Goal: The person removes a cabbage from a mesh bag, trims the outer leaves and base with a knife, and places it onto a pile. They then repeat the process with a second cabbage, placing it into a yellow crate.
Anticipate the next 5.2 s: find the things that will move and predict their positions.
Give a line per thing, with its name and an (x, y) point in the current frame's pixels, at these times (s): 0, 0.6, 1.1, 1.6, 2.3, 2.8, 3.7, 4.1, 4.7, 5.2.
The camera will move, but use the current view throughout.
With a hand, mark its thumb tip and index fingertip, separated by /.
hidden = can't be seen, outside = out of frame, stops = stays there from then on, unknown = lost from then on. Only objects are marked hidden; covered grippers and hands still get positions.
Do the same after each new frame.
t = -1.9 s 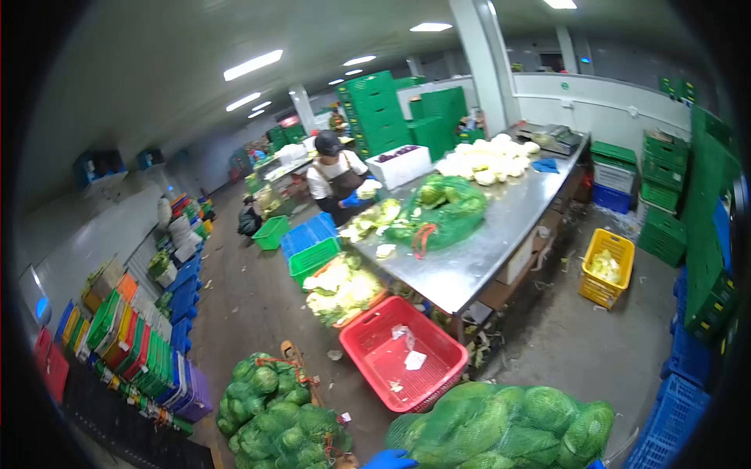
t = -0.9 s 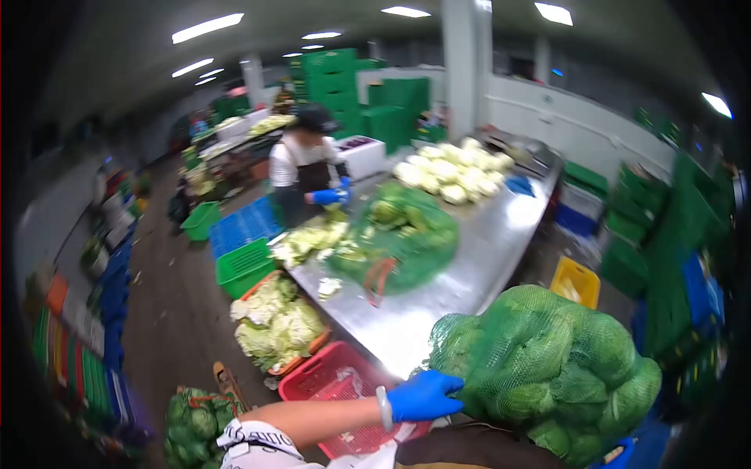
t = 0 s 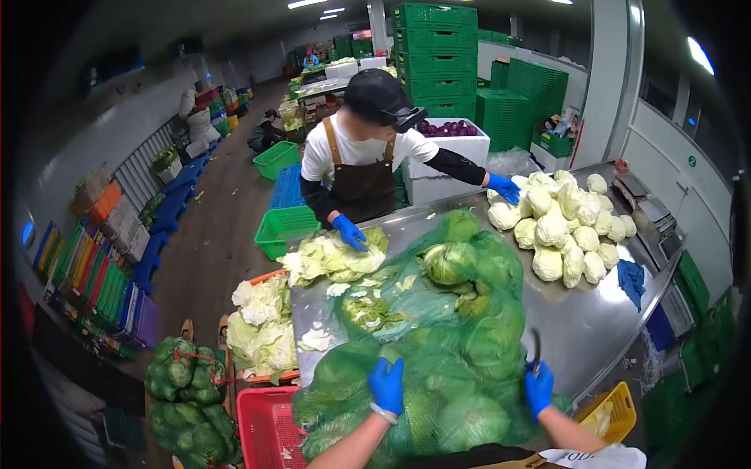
green mesh bag of cabbages: (428, 399) (423, 402) (396, 442) (395, 443) (412, 431) (418, 434) (397, 460) (393, 448) (388, 468) (399, 450)
curved knife with wooden handle: (536, 354) (546, 344) (459, 458) (440, 442) hidden hidden outside outside outside (313, 464)
left hand: (401, 361)/(392, 373) (389, 368)/(380, 365) (329, 443)/(330, 437) (326, 440)/(329, 431) (325, 435)/(326, 427) (322, 426)/(316, 417) (379, 446)/(384, 440) (377, 421)/(379, 411) (357, 444)/(355, 419) (306, 451)/(300, 450)
right hand: (530, 371)/(531, 368) (534, 356)/(534, 354) (479, 468)/(475, 458) (469, 446)/(467, 440) (503, 406)/(500, 399) (550, 410)/(553, 401) outside outside outside (304, 468)/outside

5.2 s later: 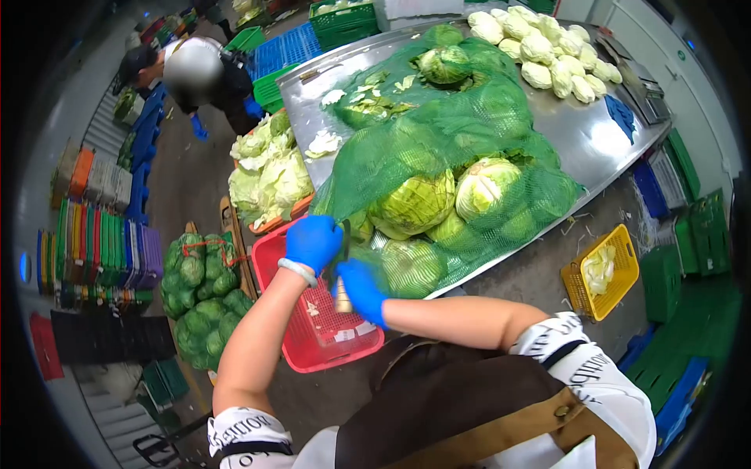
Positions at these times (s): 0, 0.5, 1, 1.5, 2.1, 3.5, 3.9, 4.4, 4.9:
green mesh bag of cabbages: (437, 205) (435, 194) (425, 197) (432, 183) (445, 130) stops
curved knife with wooden handle: (345, 256) (320, 301) (555, 178) (559, 151) (562, 128) hidden (396, 240) (406, 251) (396, 250)
large cabbage: (413, 202) (413, 202) (413, 202) (413, 202) (413, 202) (407, 235) (382, 278) (386, 270) (385, 266)
left hand: (336, 229)/(329, 235) (308, 200)/(299, 206) (324, 278)/(319, 268) (352, 244)/(341, 245) (381, 159)/(370, 151) (369, 252)/(355, 234) (385, 279)/(340, 271) (393, 264)/(349, 259) (392, 258)/(347, 255)
right hand: (336, 264)/(335, 272) (314, 302)/(317, 308) (540, 193)/(540, 195) (548, 179)/(541, 183) (556, 135)/(555, 140) (433, 224)/(410, 204) (403, 262)/(386, 249) (430, 267)/(419, 252) (421, 258)/(415, 254)

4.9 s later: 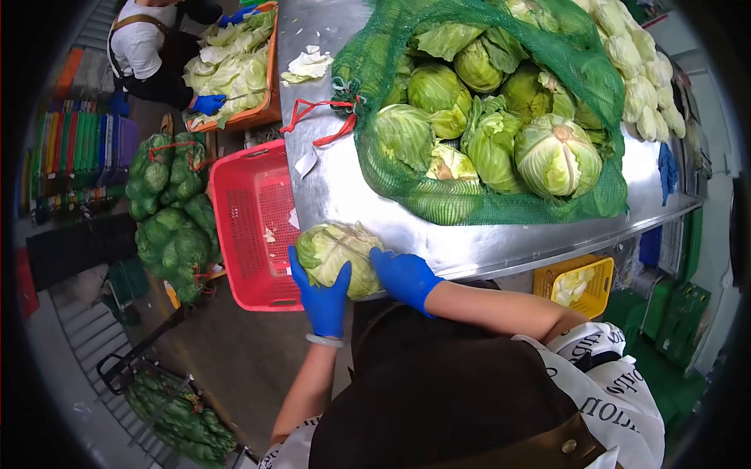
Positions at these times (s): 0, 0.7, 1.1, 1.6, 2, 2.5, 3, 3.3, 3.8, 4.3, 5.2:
curved knife with wooden handle: (358, 247) (361, 235) (349, 212) (326, 227) (312, 180) (307, 203) (279, 185) (299, 206) (284, 200) (294, 216) (280, 205)
large cabbage: (340, 259) (335, 249) (320, 233) (317, 262) (314, 271) (321, 264) (324, 250) (319, 245) (322, 242) stops
left hand: (347, 267)/(294, 248) (331, 243)/(286, 226) (297, 208)/(289, 200) (312, 274)/(270, 261) (300, 284)/(268, 268) (307, 277)/(276, 273) (306, 249)/(273, 222) (314, 267)/(275, 253) (319, 268)/(274, 243) (319, 257)/(289, 251) (283, 230)/(255, 219)
right hand: (385, 267)/(379, 258) (379, 248)/(380, 242) (369, 224)/(367, 216) (325, 249)/(330, 220) (307, 204)/(315, 178) (325, 215)/(324, 204) (297, 211)/(284, 175) (315, 225)/(311, 206) (295, 187)/(290, 181) (310, 231)/(301, 212) (298, 222)/(298, 200)

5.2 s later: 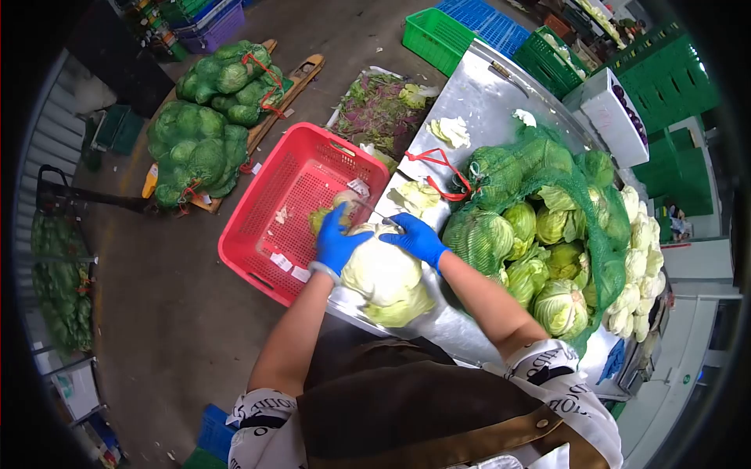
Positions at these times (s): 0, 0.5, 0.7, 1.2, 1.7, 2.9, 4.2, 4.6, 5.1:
curved knife with wooden handle: (375, 213) (368, 240) (370, 221) (397, 209) (402, 226) (422, 262) (417, 272) (411, 276) (426, 288)
left hand: (369, 234)/(346, 206) (379, 277)/(332, 242) (381, 266)/(332, 236) (368, 264)/(341, 230) (356, 236)/(352, 224) (383, 245)/(377, 227) (389, 269)/(367, 268) (391, 270)/(369, 270) (389, 269)/(362, 268)
right hand: (383, 238)/(388, 221) (385, 250)/(379, 230) (386, 231)/(380, 219) (402, 213)/(408, 197) (406, 261)/(412, 246) (404, 282)/(409, 274) (422, 303)/(427, 280) (410, 309)/(418, 288) (421, 320)/(430, 295)

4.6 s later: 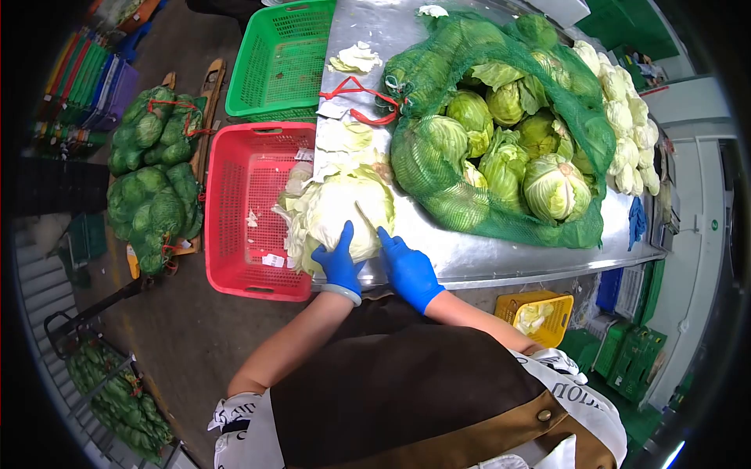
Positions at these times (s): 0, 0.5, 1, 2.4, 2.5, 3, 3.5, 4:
curved knife with wooden handle: (368, 223) (392, 227) (406, 230) (363, 188) (364, 186) (300, 193) hidden hidden
large cabbage: (349, 217) (344, 218) (340, 218) (319, 222) (319, 221) (320, 233) (352, 249) (359, 246)
left hand: (347, 225)/(331, 234) (344, 225)/(323, 236) (335, 226)/(312, 234) (306, 221)/(298, 219) (306, 219)/(298, 219) (317, 244)/(300, 229) (351, 276)/(321, 241) (359, 278)/(326, 239)
right hand: (383, 257)/(383, 231) (402, 261)/(400, 232) (419, 258)/(419, 238) (383, 215)/(369, 192) (380, 211)/(372, 187) (322, 213)/(317, 187) (336, 229)/(328, 202) (342, 211)/(351, 200)

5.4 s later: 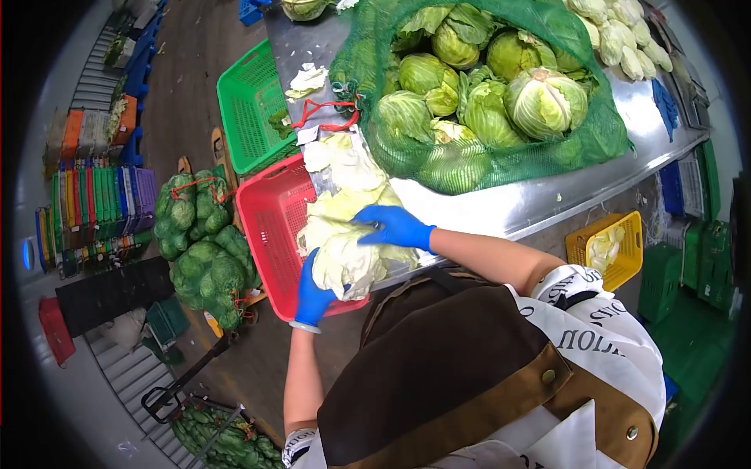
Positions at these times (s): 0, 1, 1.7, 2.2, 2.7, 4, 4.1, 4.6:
curved knife with wooden handle: hidden (348, 171) (348, 230) (339, 212) (339, 206) (327, 195) (368, 193) (353, 176)
large cabbage: (349, 260) (321, 244) (347, 248) (345, 247) (345, 242) (332, 277) (313, 282) (284, 243)
left hand: (348, 286)/(317, 249) (292, 283)/(289, 258) (332, 251)/(322, 250) (330, 246)/(324, 250) (332, 249)/(323, 253) (292, 284)/(299, 261) (283, 282)/(289, 258) (282, 263)/(280, 240)
right hand: (360, 244)/(354, 222) (348, 215)/(341, 202) (392, 238)/(361, 224) (375, 222)/(348, 208) (367, 211)/(352, 201) (351, 216)/(351, 206) (367, 204)/(368, 196) (338, 232)/(335, 214)

